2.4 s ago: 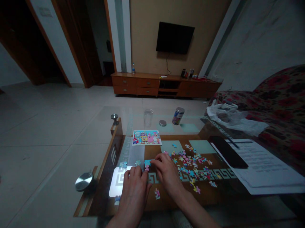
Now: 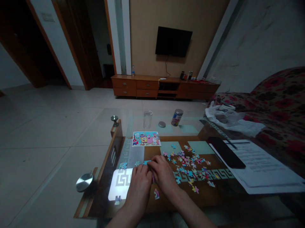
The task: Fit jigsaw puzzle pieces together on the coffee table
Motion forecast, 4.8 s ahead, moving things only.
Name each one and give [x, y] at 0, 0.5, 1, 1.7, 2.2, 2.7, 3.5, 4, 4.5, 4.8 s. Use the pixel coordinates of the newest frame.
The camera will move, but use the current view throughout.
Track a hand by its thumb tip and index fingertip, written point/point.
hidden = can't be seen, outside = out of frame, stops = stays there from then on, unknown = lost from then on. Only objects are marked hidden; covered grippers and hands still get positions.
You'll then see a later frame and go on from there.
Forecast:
pink jigsaw piece: [153, 179] [153, 179] [153, 172] [152, 170] [152, 170] [152, 170] [152, 171] [152, 171] [155, 162] [154, 164]
left hand: [148, 178]/[152, 179] [145, 176]/[149, 179] [144, 173]/[151, 168] [143, 172]/[151, 168] [144, 172]/[151, 168] [146, 174]/[152, 173] [145, 172]/[150, 173] [151, 168]/[149, 165] [146, 164]/[152, 162] [144, 170]/[152, 166]
right hand: [151, 167]/[146, 167] [161, 164]/[156, 164] [157, 173]/[156, 173] [156, 172]/[152, 167] [156, 172]/[155, 171] [155, 174]/[153, 174] [155, 176]/[152, 176] [156, 175]/[153, 177] [160, 164]/[157, 167] [158, 169]/[155, 174]

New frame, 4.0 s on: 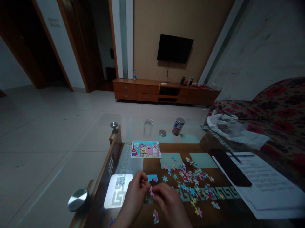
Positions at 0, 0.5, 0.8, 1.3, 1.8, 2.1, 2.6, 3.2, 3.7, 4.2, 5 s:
pink jigsaw piece: [152, 191] [155, 179] [154, 181] stops
left hand: [150, 186]/[147, 183] [145, 181]/[151, 178] [142, 187]/[152, 182] [141, 190]/[153, 183] [141, 189]/[153, 181] [142, 189]/[153, 182] [139, 192]/[151, 181] [148, 208]/[159, 195] [150, 207]/[158, 195] [153, 205]/[159, 198] [135, 189]/[147, 179]
right hand: [156, 194]/[152, 196] [160, 181]/[156, 185] [158, 187]/[155, 192] [157, 189]/[154, 191] [160, 179]/[154, 172] [159, 179]/[153, 174] [158, 179]/[153, 174] [159, 179]/[154, 176] [159, 178]/[154, 176] [162, 176]/[155, 175] [160, 181]/[157, 184]

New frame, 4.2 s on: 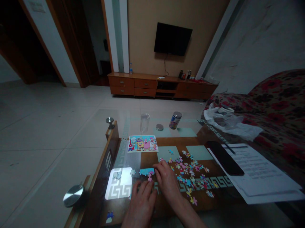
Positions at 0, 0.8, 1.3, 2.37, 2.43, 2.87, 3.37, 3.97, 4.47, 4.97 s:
pink jigsaw piece: [150, 177] [150, 177] [149, 177] [151, 177] [151, 177] [148, 179] hidden hidden [150, 183] [151, 184]
left hand: [150, 197]/[156, 190] [132, 183]/[144, 172] [139, 178]/[149, 171] [143, 180]/[147, 179] [143, 181]/[147, 179] [143, 179]/[147, 178] [142, 179]/[149, 176] stops
right hand: [159, 169]/[152, 168] [157, 174]/[153, 177] [154, 180]/[151, 181] [151, 177]/[153, 179] [151, 177]/[152, 180] [152, 182]/[152, 181] [151, 184]/[148, 182] [154, 177]/[151, 177] [155, 188]/[151, 185] [158, 188]/[153, 181]

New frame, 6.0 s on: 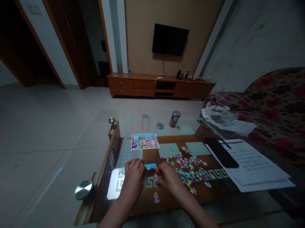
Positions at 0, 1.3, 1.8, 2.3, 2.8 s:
pink jigsaw piece: [156, 177] [153, 171] [149, 172] stops
right hand: [160, 181]/[157, 175] [157, 175]/[153, 172] [152, 174]/[149, 173] stops

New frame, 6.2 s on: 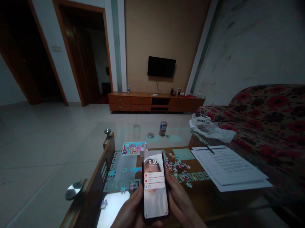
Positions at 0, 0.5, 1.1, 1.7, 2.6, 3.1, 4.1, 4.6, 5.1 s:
black smartphone: [155, 187] [150, 187] [149, 186] [149, 187] [147, 184] [146, 183] [147, 185] [154, 193] [154, 195]
left hand: [143, 185]/[156, 184] [139, 183]/[151, 182] [138, 185]/[150, 185] [137, 183]/[150, 184] [140, 214]/[148, 182] [138, 216]/[148, 179] [137, 219]/[149, 180] outside/[154, 189] outside/[154, 188]
right hand: [165, 168]/[155, 169] [160, 171]/[152, 170] [160, 171]/[151, 170] [161, 169]/[151, 170] [151, 194]/[147, 168] [150, 199]/[146, 166] [150, 191]/[147, 168] [160, 173]/[157, 166] [159, 172]/[156, 168]

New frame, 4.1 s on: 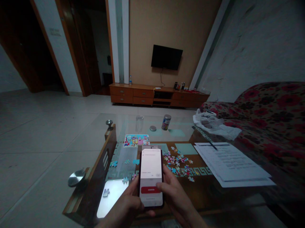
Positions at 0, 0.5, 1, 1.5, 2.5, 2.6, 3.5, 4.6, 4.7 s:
black smartphone: [152, 179] [158, 187] [158, 188] [153, 180] stops
left hand: [141, 212]/[152, 173] [144, 223]/[158, 182] [145, 222]/[157, 181] [141, 213]/[152, 176] [142, 214]/[153, 177] [142, 213]/[153, 177] [156, 221]/[154, 175] [147, 184]/[151, 174] [149, 204]/[153, 174]
right hand: [155, 185]/[152, 161] [166, 167]/[162, 160] [165, 166]/[161, 161] [159, 184]/[154, 158] [160, 182]/[155, 158] [160, 182]/[155, 158] [162, 179]/[157, 158] stops

